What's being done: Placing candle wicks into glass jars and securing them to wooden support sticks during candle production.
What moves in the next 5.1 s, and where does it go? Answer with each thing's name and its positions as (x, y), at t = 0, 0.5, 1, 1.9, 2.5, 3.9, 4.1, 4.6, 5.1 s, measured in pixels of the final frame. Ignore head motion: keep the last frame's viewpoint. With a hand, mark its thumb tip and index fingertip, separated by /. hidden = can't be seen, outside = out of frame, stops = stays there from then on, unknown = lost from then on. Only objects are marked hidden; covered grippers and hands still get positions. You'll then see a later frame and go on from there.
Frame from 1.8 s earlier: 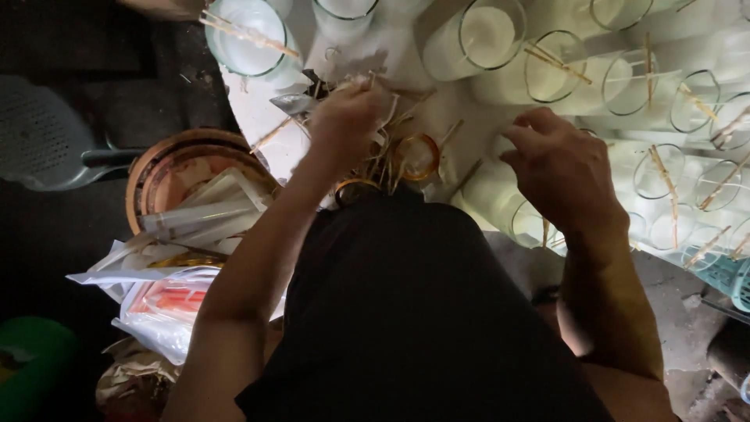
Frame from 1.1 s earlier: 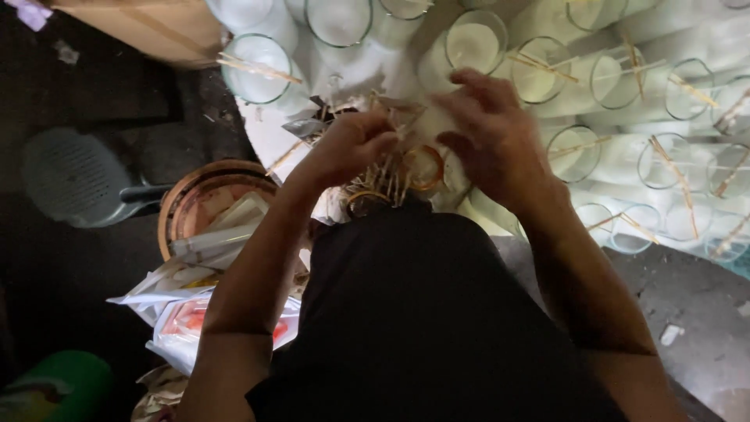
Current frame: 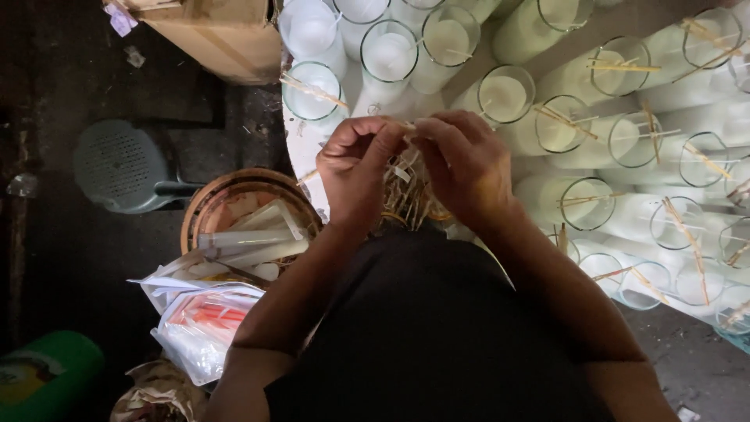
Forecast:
wooden wick support stick: (410, 128) (416, 135) (440, 145) (512, 91) (503, 93) (499, 96) (501, 95) (508, 94) (508, 94)
left hand: (403, 123)/(396, 126) (403, 128)/(403, 138) (426, 129)/(424, 134) (496, 84)/(502, 82) (499, 94)/(511, 87) (482, 93)/(487, 96) (471, 97)/(485, 95) (468, 113)/(483, 81) (516, 152)/(468, 87)
right hand: (419, 133)/(417, 126) (431, 136)/(428, 135) (455, 154)/(457, 149) (552, 92)/(542, 89) (505, 98)/(504, 79) (518, 86)/(517, 89) (527, 83)/(523, 85) (574, 68)/(586, 48) (604, 98)/(615, 92)

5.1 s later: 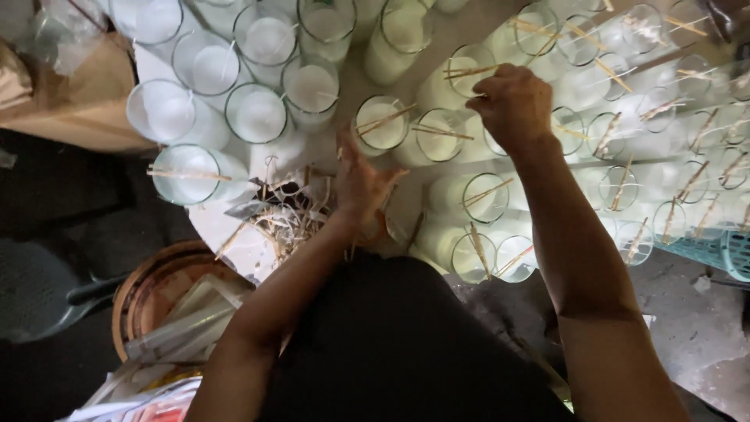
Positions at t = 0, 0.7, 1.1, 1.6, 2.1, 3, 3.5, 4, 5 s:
glass candle jar: (381, 125) (412, 105) (410, 111) (424, 94) stops
glass candle jar: (400, 38) (400, 38) (387, 50) (364, 107) (365, 150) (376, 144) stops
glass candle jar with yellow sticks: (464, 75) (468, 41) (480, 43) stops
wooden wick support stick: (386, 118) (420, 96) (425, 93) (432, 88) (439, 83) stops
left hand: (410, 169)/(346, 121) (434, 145)/(375, 103) (426, 158)/(381, 109) (420, 191)/(400, 150) (325, 217)/(315, 200) (281, 228)/(277, 214) (321, 201)/(327, 199) (335, 188)/(334, 183) (285, 207)/(293, 214)
right hand: (468, 101)/(475, 93) (470, 49)/(469, 39) (390, 59)/(398, 48) (367, 123)/(376, 123) (399, 163)/(388, 144) (384, 156)/(404, 162) (392, 130)/(400, 135) (389, 152)/(399, 149) (326, 217)/(319, 217)

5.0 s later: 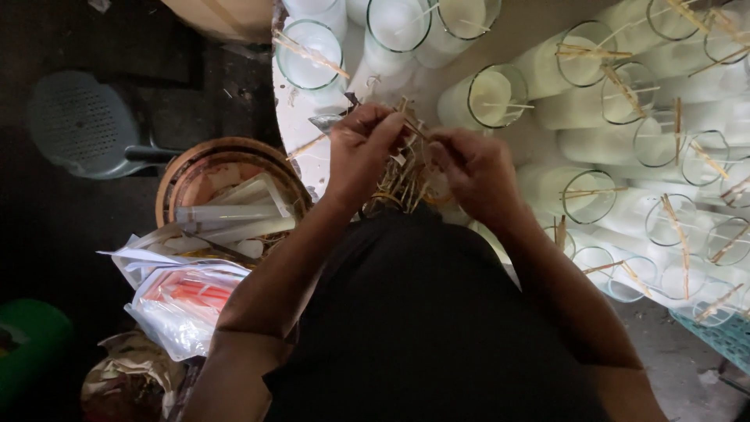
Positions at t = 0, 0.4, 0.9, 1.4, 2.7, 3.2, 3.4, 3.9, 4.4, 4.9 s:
glass candle jar: (485, 100) (485, 100) (485, 100) (485, 100) (485, 100) (497, 107) (538, 122) (559, 125) stops
wooden wick support stick: (416, 127) (573, 74) (542, 99) (507, 96) (492, 91) (505, 103) (555, 120) (582, 121) stops
left hand: (400, 117)/(404, 128) (500, 124)/(510, 107) (512, 80)/(508, 89) (510, 79)/(509, 87) (480, 90)/(493, 82) (391, 112)/(392, 84) (345, 126)/(344, 106) (333, 124)/(336, 113) (351, 189)/(345, 185) (349, 194)/(349, 187)
right hand: (435, 145)/(427, 142) (592, 104)/(585, 98) (574, 115)/(564, 108) (539, 105)/(528, 97) (508, 94)/(518, 90) (512, 138)/(520, 149) (533, 149)/(551, 161) (526, 154)/(544, 144) (397, 168)/(401, 167) (402, 165)/(402, 167)

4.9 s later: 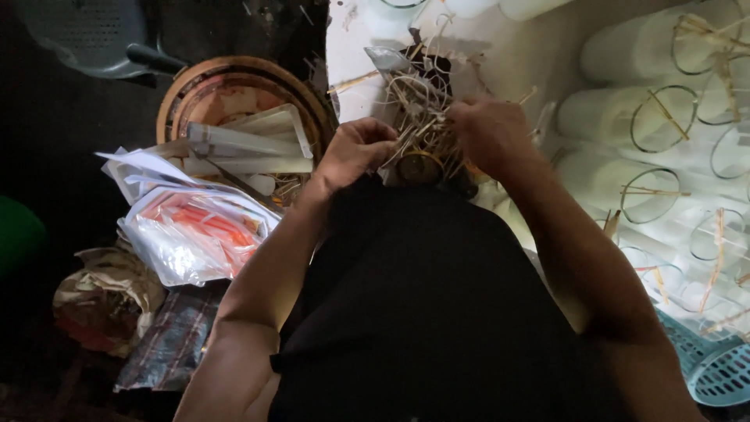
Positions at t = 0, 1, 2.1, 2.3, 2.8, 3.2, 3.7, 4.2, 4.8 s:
glass candle jar: outside outside outside outside (587, 81) (601, 84) stops
wooden wick support stick: (416, 135) (477, 133) (602, 111) (623, 125) (734, 94) (749, 75) (641, 84) (611, 76) (616, 74)
left hand: (398, 146)/(398, 138) (476, 143)/(478, 145) (573, 27)/outside (572, 20)/(565, 23) (561, 134)/(577, 116) (567, 85)/(580, 81) (562, 82)/(578, 69) (601, 64)/(604, 60) (616, 73)/(616, 73)
right hand: (460, 126)/(459, 127) (472, 128)/(482, 106) (584, 128)/(583, 119) (608, 140)/(607, 136) (712, 132)/(725, 109) (730, 106)/outside (650, 105)/(650, 88) (626, 105)/(621, 92) (627, 87)/(619, 85)

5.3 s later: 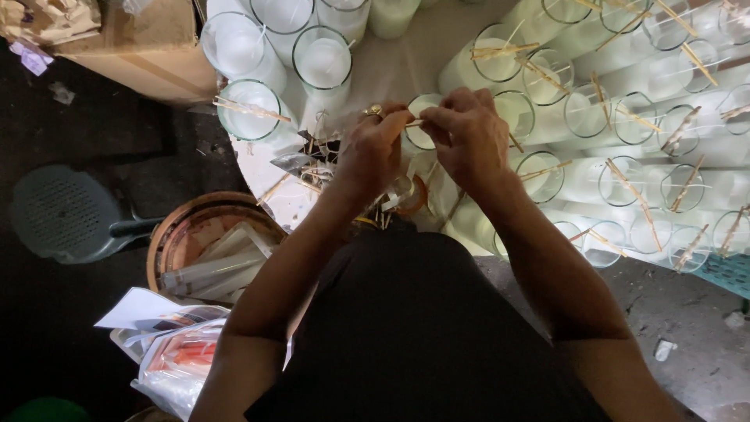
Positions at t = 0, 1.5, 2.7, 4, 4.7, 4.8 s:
glass candle jar: (424, 124) (431, 122) (508, 121) stops
glass candle jar: (322, 64) (322, 64) (365, 82) (424, 122) stops
wooden wick support stick: (416, 122) (439, 117) hidden hidden (507, 127) (507, 127)
left hand: (407, 126)/(418, 123) (424, 154)/(406, 102) (373, 121)/(368, 120) (289, 193)/(291, 187) (337, 219)/(332, 216) (338, 218)/(333, 216)
right hand: (427, 124)/(428, 123) (483, 81)/(493, 80) (415, 90)/(404, 67) (439, 91)/(432, 82) (358, 182)/(355, 183) (356, 178)/(355, 185)

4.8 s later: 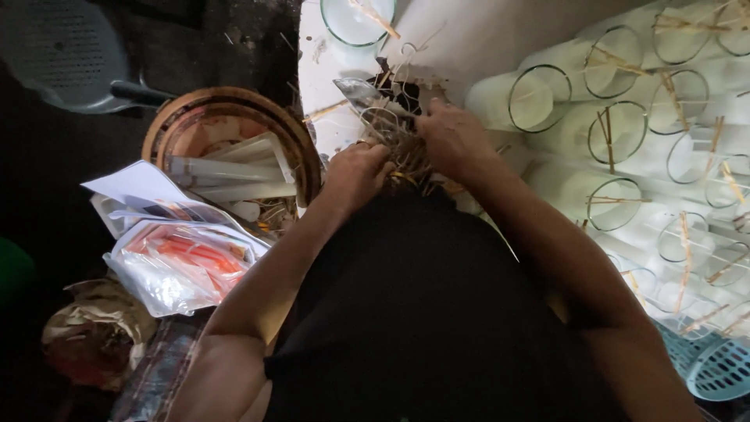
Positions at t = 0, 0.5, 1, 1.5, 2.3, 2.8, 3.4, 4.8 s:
wooden wick support stick: hidden hidden hidden hidden hidden (435, 148) (476, 130) (564, 96)
left hand: (391, 167)/(386, 162) (436, 144)/(438, 147) (425, 127)/(429, 141) (436, 148)/(435, 146) (412, 161)/(411, 160) (422, 148)/(421, 142) (466, 116)/(469, 122) (568, 89)/(568, 88)
right hand: (431, 132)/(425, 139) (466, 162)/(454, 156) (457, 161)/(448, 156) (482, 176)/(468, 170) (493, 180)/(494, 169) (482, 175)/(482, 165) (479, 148)/(477, 136) (566, 110)/(563, 103)

